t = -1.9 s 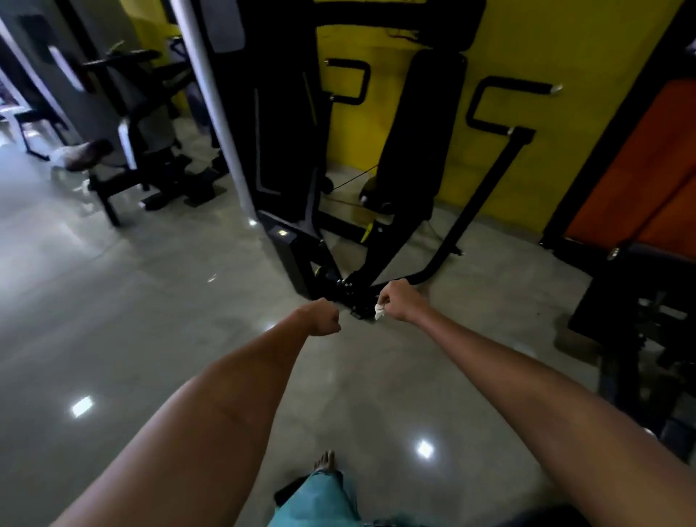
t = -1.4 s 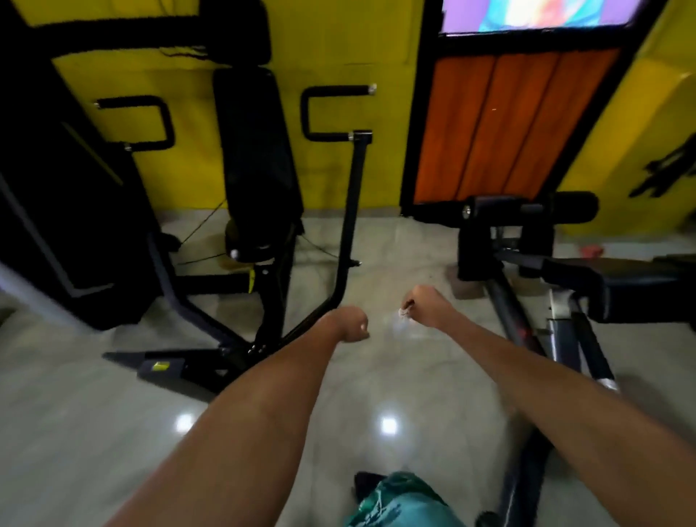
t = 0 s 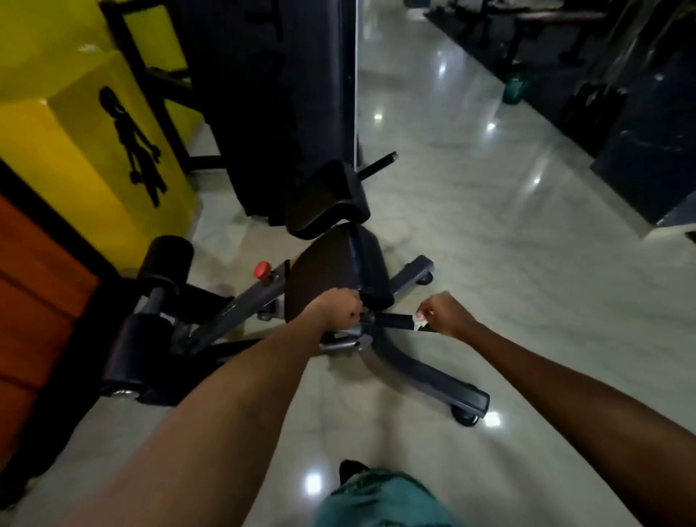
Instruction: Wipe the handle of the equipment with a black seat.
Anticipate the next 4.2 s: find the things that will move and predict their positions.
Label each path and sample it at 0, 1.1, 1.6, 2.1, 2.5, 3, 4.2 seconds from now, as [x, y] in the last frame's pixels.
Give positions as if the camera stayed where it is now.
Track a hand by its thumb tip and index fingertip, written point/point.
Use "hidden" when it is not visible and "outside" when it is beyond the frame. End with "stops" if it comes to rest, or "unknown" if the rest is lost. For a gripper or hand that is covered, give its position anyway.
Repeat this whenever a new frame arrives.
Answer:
small white wipe: [420, 322] [468, 319] [440, 315] [414, 311] [428, 317] [444, 322] [420, 318]
left hand: [359, 311]/[354, 308] [382, 296]/[382, 290] stops
right hand: [431, 318]/[422, 320] [454, 330]/[447, 330] [442, 323]/[434, 324] [406, 325]/[403, 316] [422, 328]/[416, 317] [444, 330]/[456, 323] [417, 323]/[418, 319]

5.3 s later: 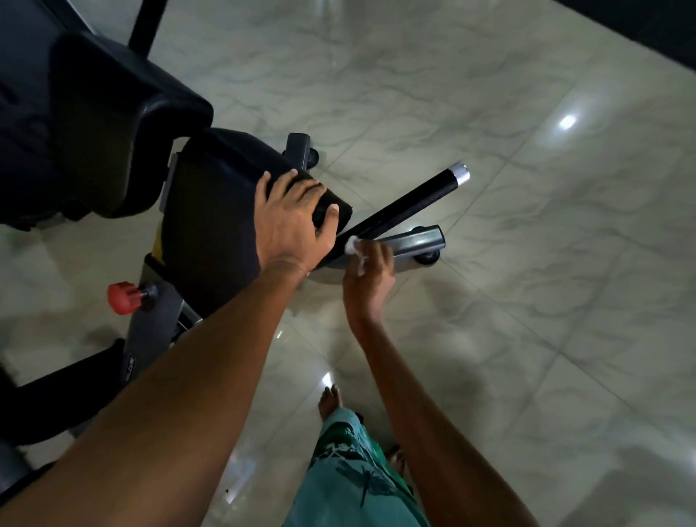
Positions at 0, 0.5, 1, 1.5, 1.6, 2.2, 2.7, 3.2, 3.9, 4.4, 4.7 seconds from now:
small white wipe: [355, 249] [478, 163] [451, 165] [449, 164] [457, 168] [453, 170] [429, 184] [454, 173] [375, 224] [424, 193] [449, 195]
right hand: [358, 256]/[356, 244] [482, 174]/[481, 165] [460, 169]/[452, 167] [462, 158]/[456, 165] [467, 162]/[460, 176] [456, 172]/[456, 182] [431, 197]/[421, 188] [428, 190]/[424, 181] [370, 249]/[353, 229] [425, 211]/[411, 190] [436, 211]/[423, 202]

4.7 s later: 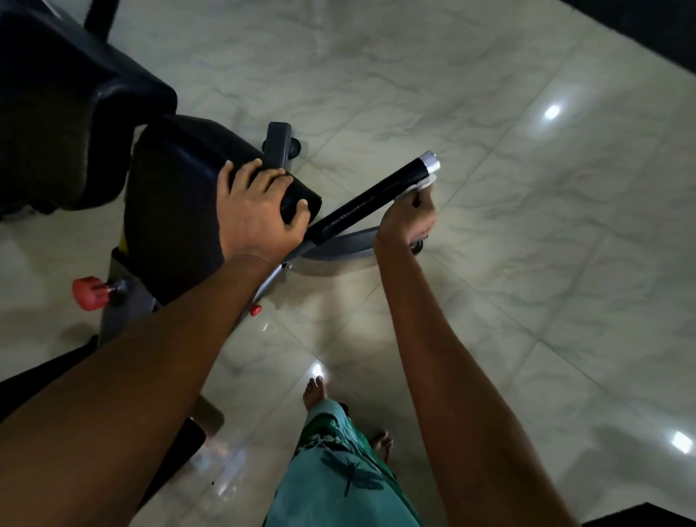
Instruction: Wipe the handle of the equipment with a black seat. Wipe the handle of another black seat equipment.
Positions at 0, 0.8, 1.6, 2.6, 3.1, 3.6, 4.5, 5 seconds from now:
small white wipe: [421, 185] [339, 241] [353, 239] outside outside outside outside hidden
left hand: [298, 196]/[279, 179] [299, 197]/[281, 181] [307, 201]/[292, 183] [616, 151]/[599, 144] outside outside outside outside
right hand: [409, 200]/[396, 192] [340, 244]/[332, 228] [359, 241]/[364, 234] outside outside outside outside unknown

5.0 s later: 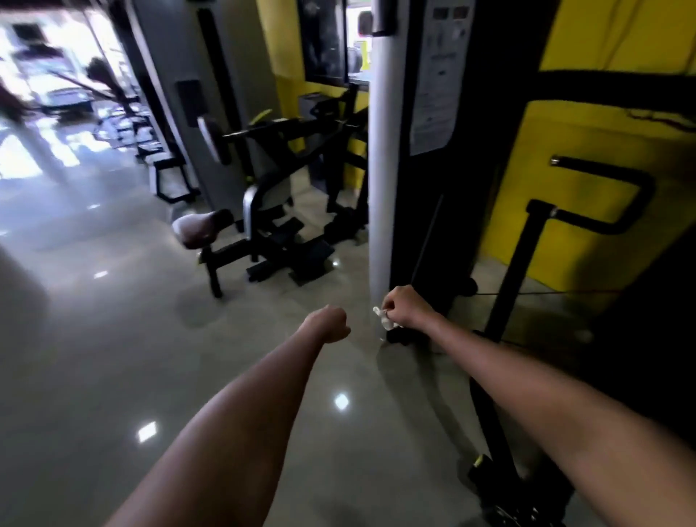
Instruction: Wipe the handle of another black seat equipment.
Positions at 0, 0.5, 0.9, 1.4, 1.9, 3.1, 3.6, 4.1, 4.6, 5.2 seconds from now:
small white wipe: [384, 318] [474, 253] [536, 229] [595, 168] [605, 164] [568, 176] [579, 164] [577, 164] [635, 175] [644, 184]
left hand: [344, 327]/[338, 328] [440, 251]/[435, 253] [506, 223]/[500, 224] [549, 208]/[548, 192] [558, 203]/[550, 207] stops
right hand: [387, 313]/[384, 316] [481, 249]/[486, 252] [540, 235]/[540, 236] [595, 164]/[597, 177] [609, 165]/[606, 166] [577, 175]/[570, 176] [591, 164]/[583, 168] [594, 169]/[578, 166] [641, 191]/[631, 176] [643, 194]/[647, 185]

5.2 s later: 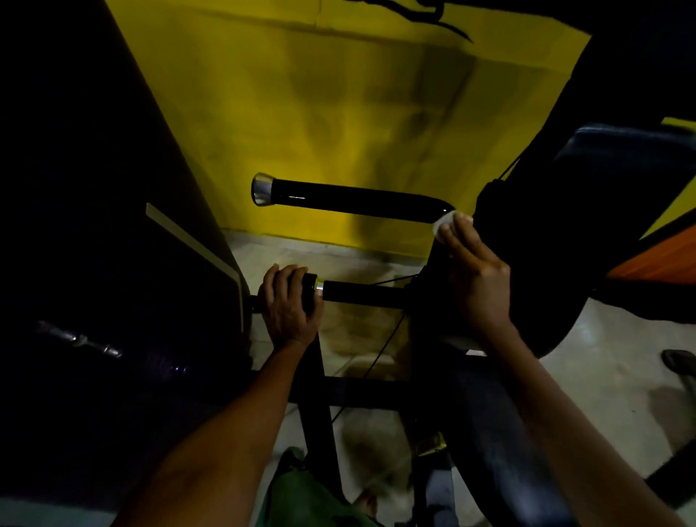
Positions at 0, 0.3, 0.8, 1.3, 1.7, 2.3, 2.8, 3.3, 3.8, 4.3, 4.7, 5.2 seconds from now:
small white wipe: [445, 224] [460, 230] [440, 286] [415, 293] [418, 283] [310, 287] [331, 290] [339, 292] [322, 290] [407, 300] [385, 296] [353, 290]
left hand: [316, 285]/[303, 272] [315, 284]/[302, 272] [315, 283]/[301, 271] [315, 283]/[302, 271] [314, 284]/[302, 270] [299, 281]/[299, 269] stops
right hand: [452, 253]/[448, 225] [460, 256]/[463, 229] [439, 299]/[443, 275] [418, 311]/[416, 289] [423, 299]/[417, 280] [324, 298]/[318, 288] [345, 305]/[333, 302] [358, 309]/[339, 301] [345, 313]/[325, 307] [430, 313]/[416, 304] [394, 306]/[385, 300] [387, 305]/[352, 289]

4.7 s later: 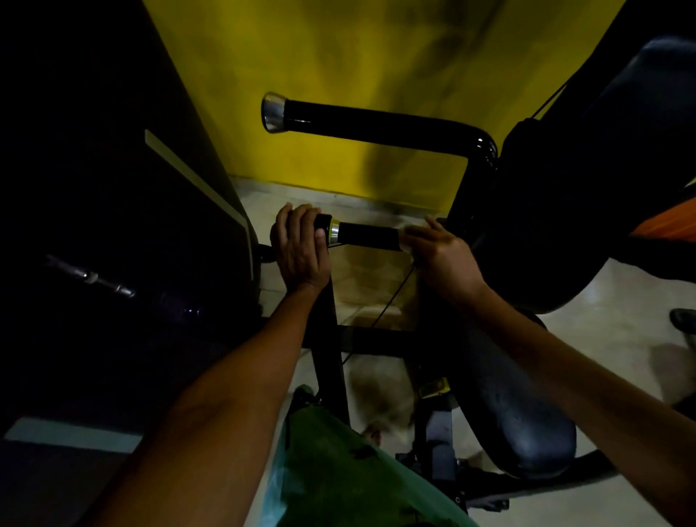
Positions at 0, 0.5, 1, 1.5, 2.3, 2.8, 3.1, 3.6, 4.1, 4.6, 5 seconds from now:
small white wipe: [405, 239] [370, 233] [431, 240] [473, 148] [481, 190] [504, 191] [468, 236] [423, 262] [383, 256] [480, 217] [483, 140]
right hand: [414, 249]/[404, 244] [406, 249]/[369, 232] [459, 253]/[443, 245] [478, 176]/[481, 148] [485, 206]/[498, 175] [505, 199]/[514, 184] [471, 240]/[468, 234] [417, 258]/[428, 254] [387, 257]/[394, 255] [474, 218]/[473, 207] [483, 156]/[493, 135]

